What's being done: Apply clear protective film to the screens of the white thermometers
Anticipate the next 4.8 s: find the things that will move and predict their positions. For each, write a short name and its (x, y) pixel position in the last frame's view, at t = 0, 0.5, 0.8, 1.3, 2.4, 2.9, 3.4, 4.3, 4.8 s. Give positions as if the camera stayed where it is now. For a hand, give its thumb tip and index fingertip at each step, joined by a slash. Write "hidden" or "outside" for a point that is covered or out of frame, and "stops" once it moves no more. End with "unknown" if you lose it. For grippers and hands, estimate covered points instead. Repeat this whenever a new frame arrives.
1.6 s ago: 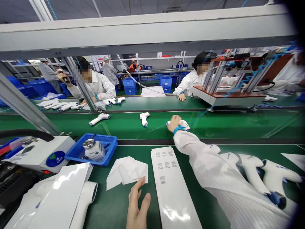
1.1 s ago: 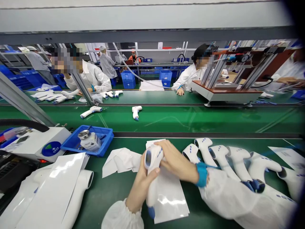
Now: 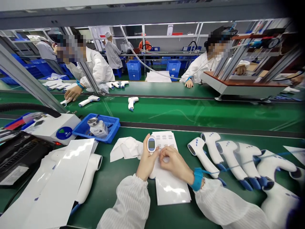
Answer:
white thermometer: (152, 153) (166, 176) (168, 176) (169, 178) (170, 180) (170, 180) (172, 183) (171, 180) hidden
clear screen film: (161, 159) (166, 166) (166, 165) (166, 165) (166, 165) (166, 165) (165, 164) stops
left hand: (158, 147)/(149, 133) (172, 170)/(160, 154) (172, 171)/(160, 154) (172, 170)/(160, 154) (166, 170)/(159, 155) (166, 170)/(159, 155) (164, 164)/(162, 155) (160, 166)/(155, 152) (163, 165)/(156, 152)
right hand: (163, 162)/(163, 163) (169, 165)/(170, 168) (169, 162)/(168, 164) (169, 161)/(168, 163) (169, 161)/(168, 163) (168, 162)/(168, 163) (169, 162)/(168, 163) (167, 165)/(171, 170) (165, 164)/(167, 155)

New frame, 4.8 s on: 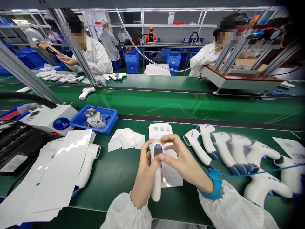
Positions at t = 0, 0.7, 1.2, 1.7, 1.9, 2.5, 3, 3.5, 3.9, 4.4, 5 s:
white thermometer: (157, 164) (153, 155) (157, 115) (135, 98) stops
white thermometer: (195, 143) (195, 143) (195, 143) (193, 140) (191, 141) (161, 155) outside outside (128, 180) (164, 158) (161, 156)
left hand: (158, 153)/(152, 142) (161, 168)/(154, 141) (157, 151)/(152, 137) (155, 152)/(155, 144) (171, 155)/(162, 140) (167, 149)/(156, 136) outside outside (143, 169)/(125, 155) (165, 153)/(153, 141) (166, 153)/(153, 141)
right hand: (160, 152)/(163, 143) (156, 160)/(153, 145) (159, 125)/(159, 116) (192, 146)/(197, 139) (192, 150)/(194, 146) (166, 180)/(160, 165) (170, 166)/(172, 145) (166, 173)/(160, 157) (165, 168)/(160, 155) (172, 140)/(169, 138) (167, 135)/(166, 136)

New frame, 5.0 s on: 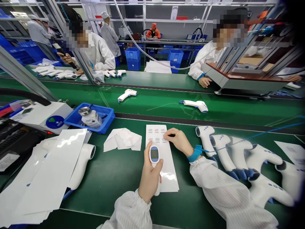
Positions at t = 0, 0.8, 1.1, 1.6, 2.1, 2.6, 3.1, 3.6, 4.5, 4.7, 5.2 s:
white thermometer: (155, 162) (154, 165) (154, 164) (154, 164) (153, 164) (153, 164) (152, 165) (149, 163) (156, 92) stops
white thermometer: (196, 105) (196, 105) (196, 105) (196, 105) (196, 105) (196, 105) (196, 105) (196, 105) (146, 125) (136, 128) (148, 179)
clear screen film: (164, 139) (156, 154) (155, 154) (155, 153) (155, 154) (155, 154) (154, 154) (151, 154) hidden hidden hidden
right hand: (165, 136)/(164, 137) (159, 154)/(160, 155) (158, 151)/(158, 153) (158, 150)/(157, 150) (158, 149)/(158, 151) (157, 149)/(158, 151) (152, 149)/(151, 149) (150, 166)/(150, 143) unknown

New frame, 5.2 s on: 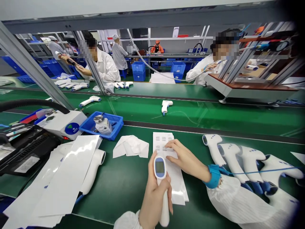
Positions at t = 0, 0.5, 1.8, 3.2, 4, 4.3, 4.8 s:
white thermometer: (162, 180) (163, 166) (160, 165) (161, 166) (160, 164) (160, 166) (159, 167)
clear screen film: (165, 148) (165, 144) (162, 158) stops
left hand: (166, 170)/(150, 156) (166, 162)/(154, 149) (169, 163)/(158, 147) (162, 162)/(156, 150) stops
right hand: (168, 156)/(164, 147) (166, 144)/(164, 144) (164, 157)/(164, 159) (163, 153)/(163, 155) (160, 156)/(158, 152) (161, 155)/(163, 152) (166, 145)/(165, 146)

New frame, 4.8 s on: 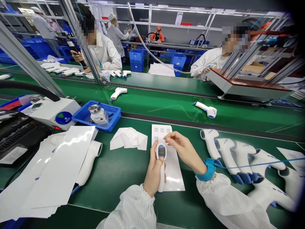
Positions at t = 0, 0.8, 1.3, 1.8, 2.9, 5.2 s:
white thermometer: (162, 160) (163, 159) (158, 106) (120, 91) stops
white thermometer: (207, 109) (207, 109) (207, 109) (189, 102) (162, 163) (164, 160)
clear screen film: hidden hidden hidden (157, 137) (157, 136) (161, 153)
left hand: (161, 155)/(156, 142) (159, 148)/(159, 142) (162, 145)/(153, 132) (153, 150)/(155, 143) (161, 158)/(148, 147) (163, 159)/(154, 145)
right hand: (167, 138)/(166, 139) (164, 142)/(161, 143) (155, 120)/(157, 118) (186, 104)/(188, 102) (159, 136)/(156, 137) (164, 149)/(164, 150)

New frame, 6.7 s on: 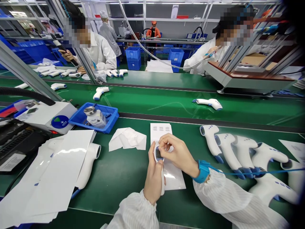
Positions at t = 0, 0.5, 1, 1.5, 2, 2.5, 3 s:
white thermometer: (160, 162) (161, 163) (156, 157) (148, 100) (142, 93) stops
white thermometer: (211, 102) (211, 102) (211, 102) (211, 102) (187, 100) (163, 148) (164, 160)
clear screen film: (159, 153) (159, 153) (147, 150) hidden hidden hidden hidden
left hand: (161, 155)/(154, 144) (162, 157)/(153, 143) (157, 152)/(141, 139) (157, 143)/(148, 133) (156, 145)/(156, 139) (166, 147)/(155, 130) (164, 150)/(151, 139)
right hand: (162, 148)/(162, 150) (158, 147)/(158, 145) (159, 138)/(160, 142) (150, 113)/(153, 112) (191, 102)/(194, 100) (166, 135)/(157, 126) (169, 126)/(168, 127)

